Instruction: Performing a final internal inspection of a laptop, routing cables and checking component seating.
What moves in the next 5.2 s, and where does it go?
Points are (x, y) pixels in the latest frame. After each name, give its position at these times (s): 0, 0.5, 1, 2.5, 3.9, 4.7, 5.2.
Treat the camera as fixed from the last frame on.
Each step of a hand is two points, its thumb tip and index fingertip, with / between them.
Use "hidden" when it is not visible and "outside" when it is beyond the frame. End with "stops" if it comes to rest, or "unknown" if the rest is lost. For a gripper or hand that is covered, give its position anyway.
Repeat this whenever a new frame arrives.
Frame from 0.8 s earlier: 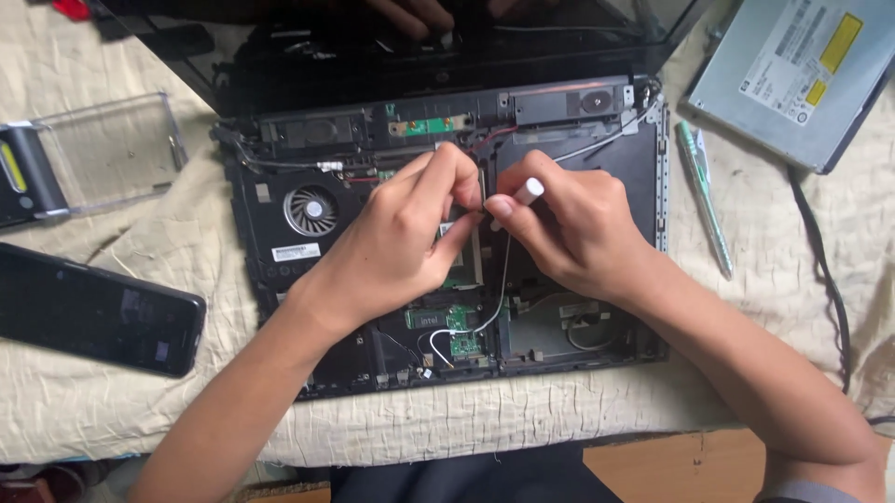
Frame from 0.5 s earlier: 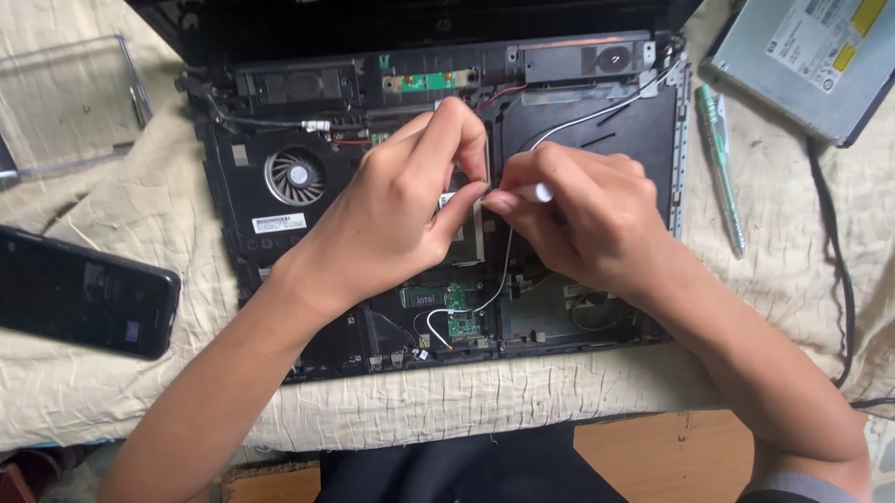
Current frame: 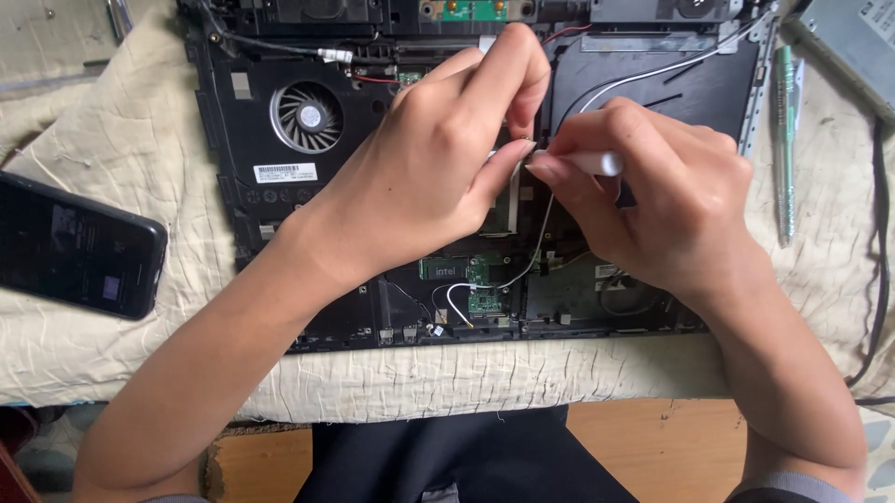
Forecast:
white pen-shaped screwdriver: (579, 162) (585, 161) (589, 161) (587, 165) (561, 192) (554, 216) (599, 164)
left hand: (513, 144)/(519, 118) (510, 140)/(516, 109) (510, 140)/(513, 112) (505, 140)/(513, 111) (495, 133)/(515, 109) (487, 112)/(519, 107) (484, 136)/(534, 84)
right hand: (544, 148)/(571, 149) (552, 143)/(574, 146) (555, 147)/(577, 142) (551, 150)/(574, 148) (526, 179)/(555, 174) (526, 214)/(541, 188) (555, 150)/(575, 142)

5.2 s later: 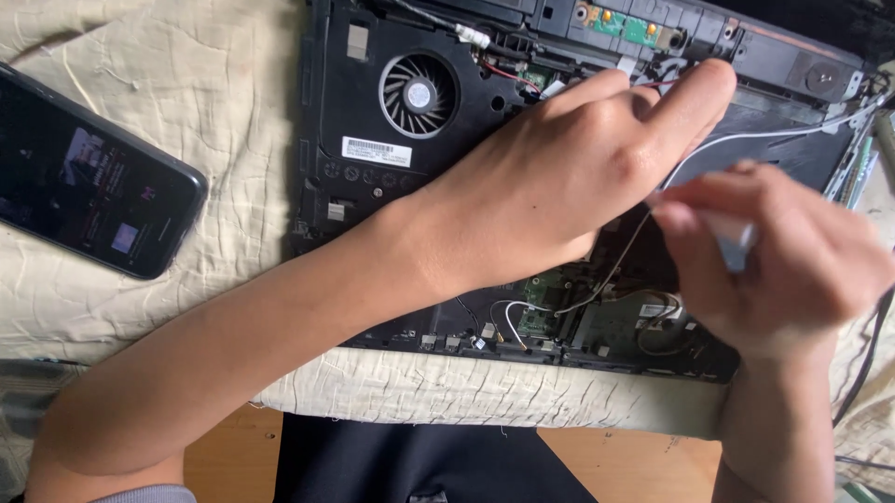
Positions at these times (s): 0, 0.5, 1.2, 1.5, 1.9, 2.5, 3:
white pen-shaped screwdriver: (706, 219) (717, 173) (706, 197) (702, 218) (696, 226) (704, 222) (707, 222)
left hand: (587, 161)/(688, 131) (626, 146)/(684, 134) (614, 155)/(678, 154) (625, 152)/(679, 151) stops
right hand: (667, 196)/(679, 190) (690, 138)/(696, 167) (681, 178)/(684, 183) (680, 204)/(686, 187) (672, 208)/(680, 198) (683, 216)/(686, 187) (688, 216)/(695, 188)

